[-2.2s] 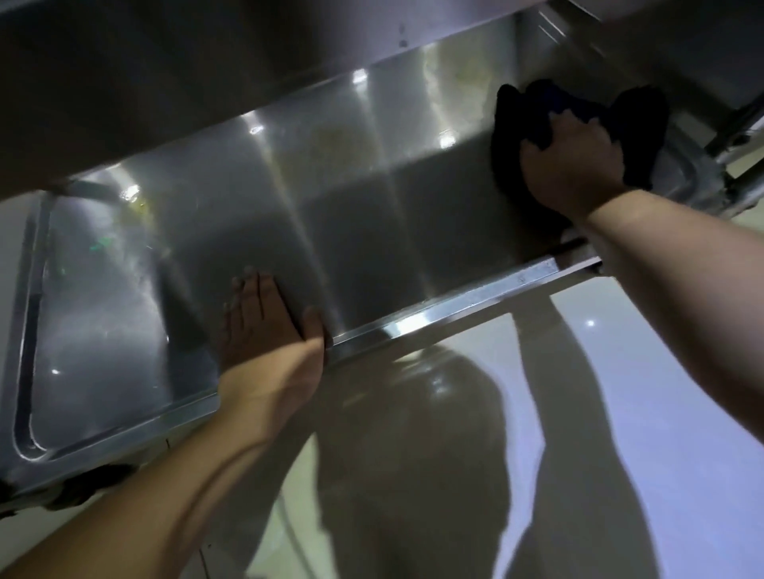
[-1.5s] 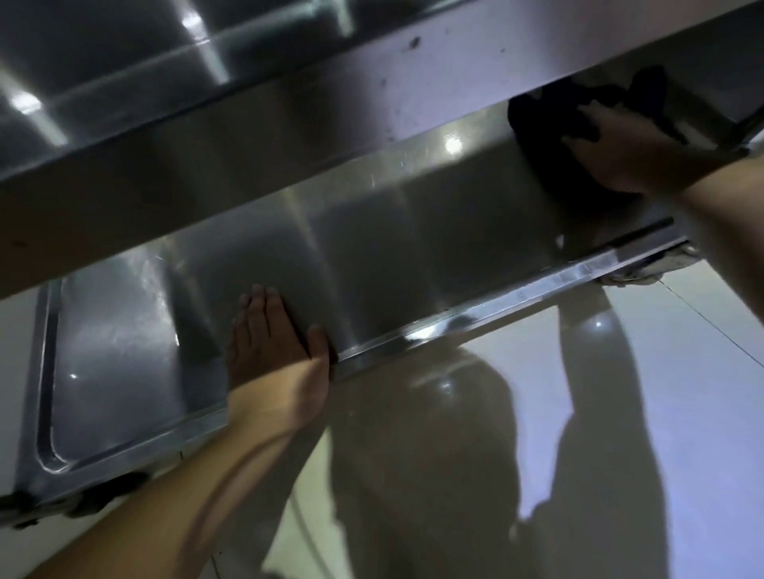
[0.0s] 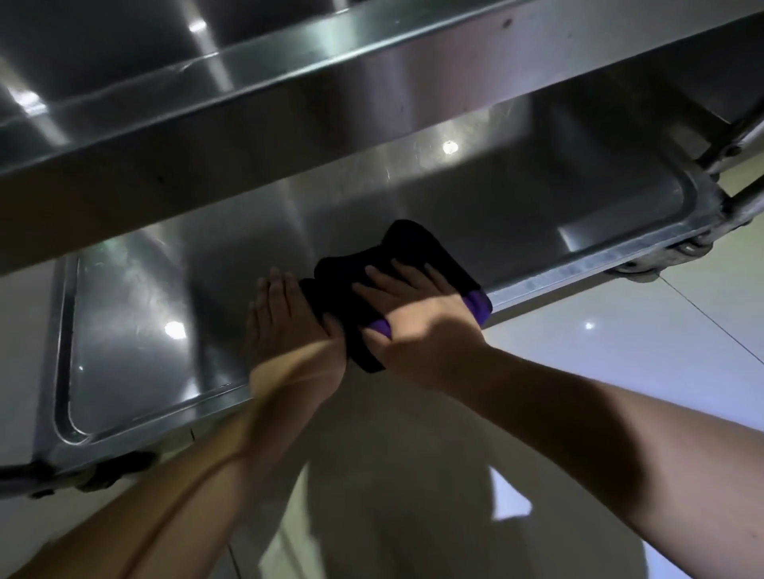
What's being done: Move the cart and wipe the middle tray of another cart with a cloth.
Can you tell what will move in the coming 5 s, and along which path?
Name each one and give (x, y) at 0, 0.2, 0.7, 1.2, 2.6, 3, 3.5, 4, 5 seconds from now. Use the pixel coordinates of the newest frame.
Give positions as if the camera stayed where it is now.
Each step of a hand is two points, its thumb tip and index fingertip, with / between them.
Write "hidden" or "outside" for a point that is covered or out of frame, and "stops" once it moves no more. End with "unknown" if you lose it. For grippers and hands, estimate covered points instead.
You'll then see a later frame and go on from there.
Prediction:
dark purple cloth: (388, 277) (404, 265) (570, 212) (382, 357) hidden hidden hidden hidden hidden
right hand: (365, 329)/(358, 279) (394, 309)/(384, 261) (552, 232)/(567, 222) (396, 356)/(407, 351) unknown

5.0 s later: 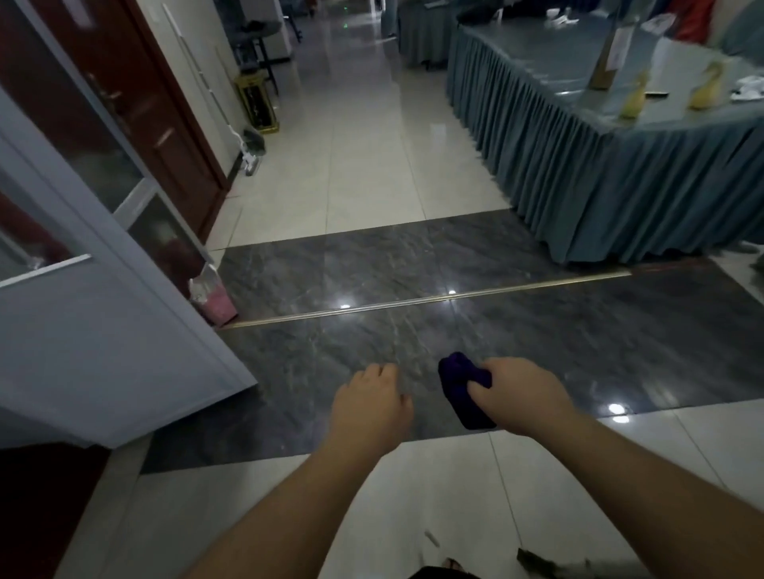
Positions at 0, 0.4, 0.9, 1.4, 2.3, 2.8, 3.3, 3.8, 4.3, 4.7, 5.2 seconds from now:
dark purple cloth: (463, 389) (507, 290) (574, 243) (727, 229) outside outside outside outside outside outside outside
left hand: (404, 388)/(395, 377) (454, 289)/(447, 285) (536, 217)/(533, 217) (671, 205)/(668, 203) outside outside outside outside outside outside outside
right hand: (471, 376)/(488, 397) (516, 282)/(526, 298) (586, 235)/(590, 255) (746, 221)/(743, 243) outside outside outside outside outside outside outside

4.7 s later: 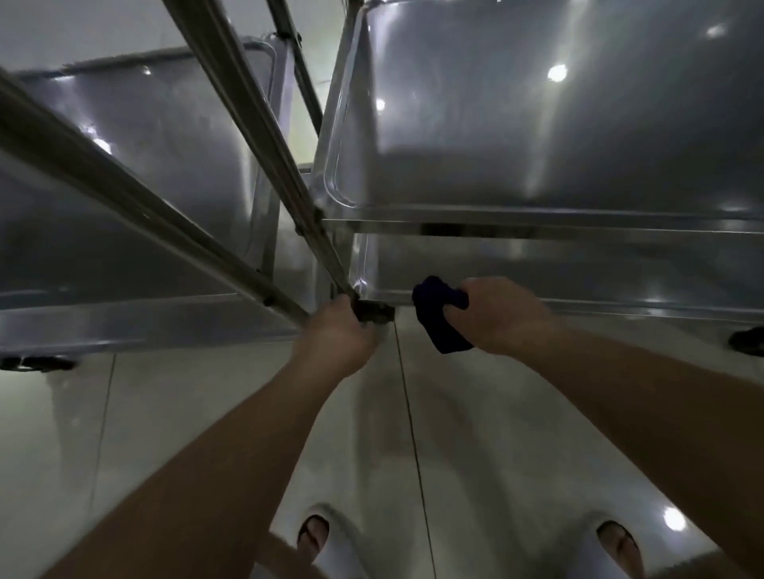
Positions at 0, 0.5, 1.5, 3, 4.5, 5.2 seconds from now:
dark purple cloth: (438, 314) (385, 280) (392, 205) (378, 263) (548, 274) (550, 275)
left hand: (369, 321)/(353, 307) (343, 266)/(334, 265) (338, 251)/(340, 265) (337, 253)/(343, 258) (366, 303)/(339, 292) (486, 295)/(481, 270)
right hand: (447, 301)/(465, 321) (391, 273)/(404, 286) (389, 216)/(392, 202) (370, 283)/(364, 258) (540, 288)/(543, 263) (542, 287)/(541, 263)

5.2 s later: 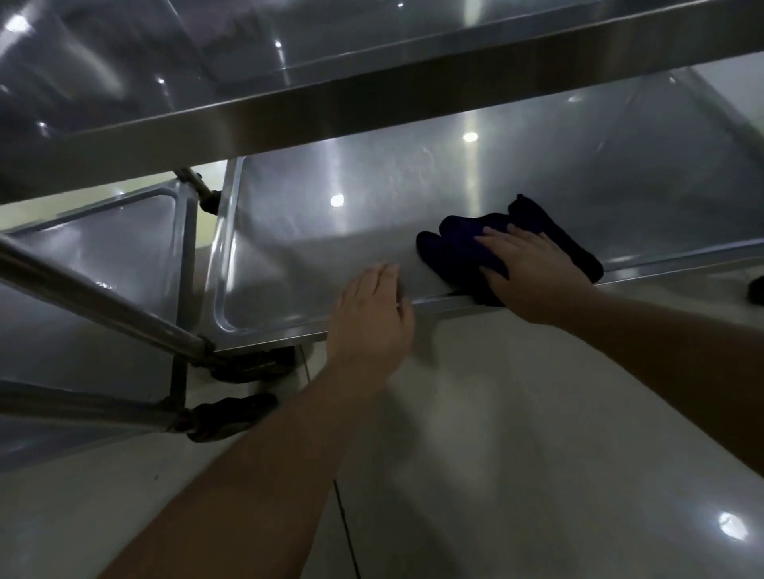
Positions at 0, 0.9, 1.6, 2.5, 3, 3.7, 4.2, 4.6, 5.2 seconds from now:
dark purple cloth: (489, 248) (745, 184) (554, 143) (567, 145) (725, 178) (550, 211) (666, 209) (501, 252) (472, 296)
left hand: (402, 294)/(390, 262) (423, 275)/(395, 244) (422, 277)/(392, 246) (424, 277)/(393, 247) (420, 275)/(391, 246) (421, 280)/(393, 247) (421, 278)/(391, 250) (416, 283)/(393, 248) (413, 298)/(399, 282)
right hand: (482, 267)/(475, 237) (730, 199)/(749, 181) (544, 155)/(544, 137) (559, 156)/(564, 133) (710, 192)/(724, 182) (541, 230)/(539, 200) (643, 225)/(659, 197) (491, 278)/(485, 250) (470, 290)/(505, 296)

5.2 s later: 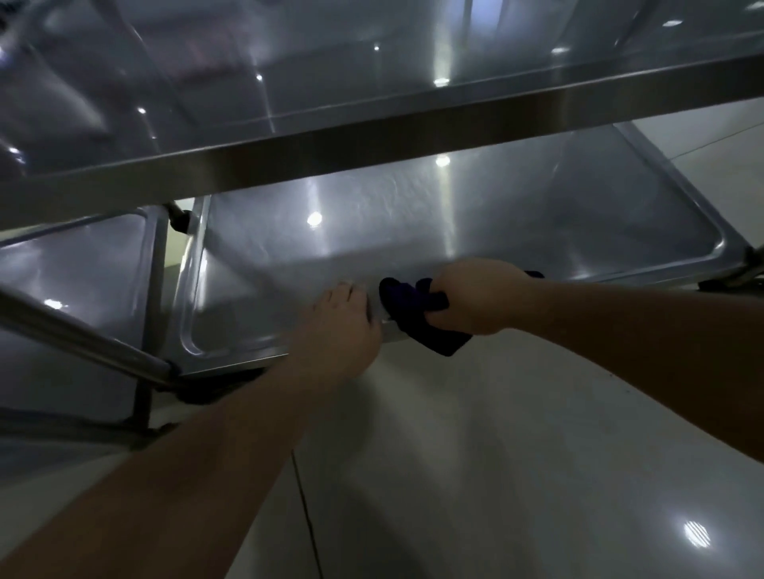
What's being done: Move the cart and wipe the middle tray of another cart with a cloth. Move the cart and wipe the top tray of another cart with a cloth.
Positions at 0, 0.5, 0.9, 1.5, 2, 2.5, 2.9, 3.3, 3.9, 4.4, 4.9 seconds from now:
dark purple cloth: (427, 313) (449, 420) outside hidden hidden hidden hidden hidden hidden hidden hidden
left hand: (373, 315)/(361, 300) (344, 387)/(338, 370) outside/(214, 566) unknown
right hand: (426, 307)/(457, 312) (442, 402)/(482, 409) outside unknown

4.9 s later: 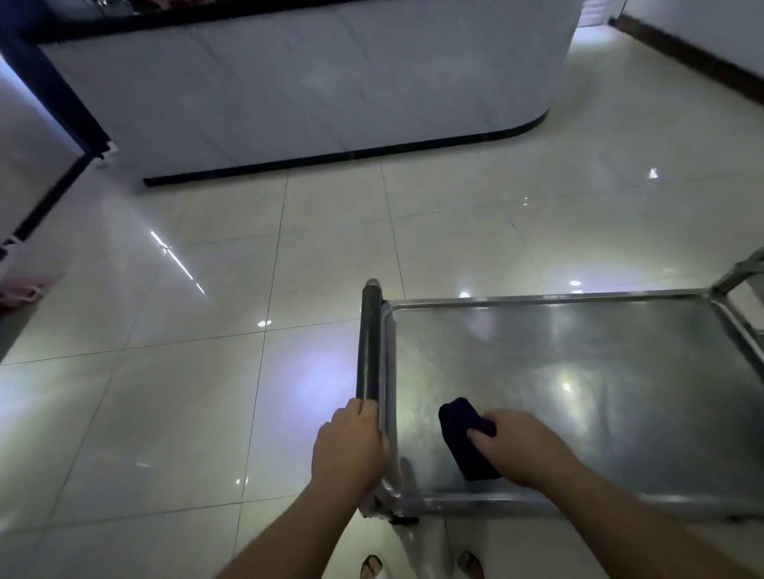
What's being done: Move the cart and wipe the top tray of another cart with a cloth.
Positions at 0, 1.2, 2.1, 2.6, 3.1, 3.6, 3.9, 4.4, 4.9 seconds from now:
dark purple cloth: (467, 438) (412, 458) (421, 351) (453, 396) (447, 330) (487, 408) (481, 305) (557, 463) (531, 316)
left hand: (381, 422)/(377, 408) (381, 340)/(363, 323) (381, 341)/(360, 321) (382, 342)/(362, 323) (380, 342)/(362, 325) (381, 344)/(363, 326) (380, 343)/(363, 326) (380, 346)/(363, 329) (380, 346)/(367, 332)
right hand: (474, 429)/(489, 448) (394, 505)/(384, 461) (402, 375)/(398, 352) (441, 418)/(434, 394) (434, 346)/(433, 327) (480, 431)/(469, 404) (468, 314)/(469, 295) (547, 493)/(535, 456) (518, 325)/(520, 305)

